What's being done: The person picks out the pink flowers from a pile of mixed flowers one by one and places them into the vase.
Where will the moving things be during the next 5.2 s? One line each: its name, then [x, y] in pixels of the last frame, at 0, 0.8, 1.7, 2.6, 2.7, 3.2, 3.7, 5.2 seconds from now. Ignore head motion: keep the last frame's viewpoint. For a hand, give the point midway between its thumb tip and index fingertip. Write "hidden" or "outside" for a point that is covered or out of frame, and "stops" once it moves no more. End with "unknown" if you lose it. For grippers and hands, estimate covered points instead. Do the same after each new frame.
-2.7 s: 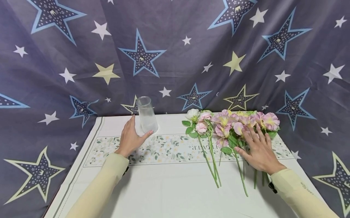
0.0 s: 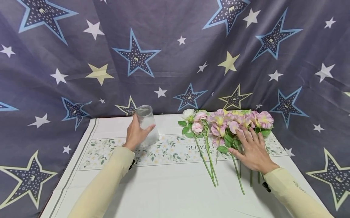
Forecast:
frosted glass vase: [148, 125] [150, 132] [152, 136] stops
left hand: [143, 118] [145, 125] [147, 130] [144, 133] [143, 134] [142, 142] [147, 150] [171, 159]

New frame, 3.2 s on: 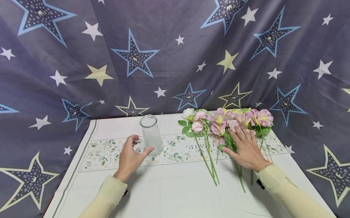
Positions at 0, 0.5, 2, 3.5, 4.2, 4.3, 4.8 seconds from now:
left hand: [142, 142] [147, 150] [171, 158] [177, 163] stops
right hand: [221, 138] [219, 138] [214, 143] [214, 151] [214, 152] [214, 152] [211, 149]

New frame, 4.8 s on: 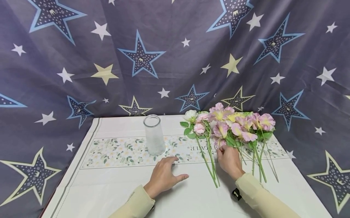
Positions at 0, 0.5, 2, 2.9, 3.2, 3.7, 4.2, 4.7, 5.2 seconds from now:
pink and yellow iris flower: [220, 115] [217, 114] [196, 125] [188, 126] [187, 126] [185, 124] [183, 119] [176, 113] [164, 102]
left hand: [179, 166] [180, 165] [187, 153] [189, 147] [188, 147] [186, 145] [182, 142] [175, 136] [165, 126]
right hand: [213, 151] [209, 152] [193, 167] [188, 170] [187, 170] [190, 163] [194, 157] stops

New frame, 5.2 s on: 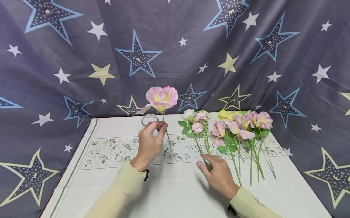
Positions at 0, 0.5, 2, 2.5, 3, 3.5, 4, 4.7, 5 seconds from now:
pink and yellow iris flower: [162, 102] [147, 86] [125, 81] [136, 90] [139, 97] [146, 111] [148, 114] stops
left hand: [163, 125] [151, 112] [133, 101] [141, 110] [142, 116] [141, 119] [139, 124] [143, 134] [148, 139]

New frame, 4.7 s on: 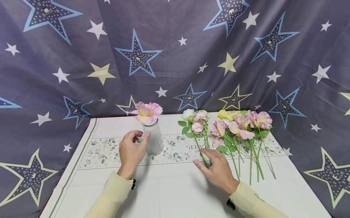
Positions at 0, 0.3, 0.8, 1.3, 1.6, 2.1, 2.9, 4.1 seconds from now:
pink rose stem with two blooms and a bud: [201, 128] [201, 128] [201, 128] [201, 128] [201, 128] [201, 128] [201, 128] [201, 120]
left hand: [143, 134] [148, 138] [159, 147] [167, 153] [170, 155] [170, 157] stops
right hand: [191, 154] [193, 154] [195, 153] [198, 151] [200, 151] [203, 152] [207, 161] [206, 153]

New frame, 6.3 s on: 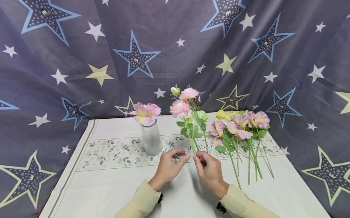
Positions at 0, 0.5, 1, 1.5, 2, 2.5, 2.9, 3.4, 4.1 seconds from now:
pink rose stem with two blooms and a bud: [185, 111] [181, 113] [180, 114] [180, 114] [174, 110] [160, 101] [147, 93] [127, 84] [104, 73]
left hand: [184, 153] [187, 150] [186, 150] [186, 151] [179, 146] [169, 136] [158, 129] [143, 119] [130, 108]

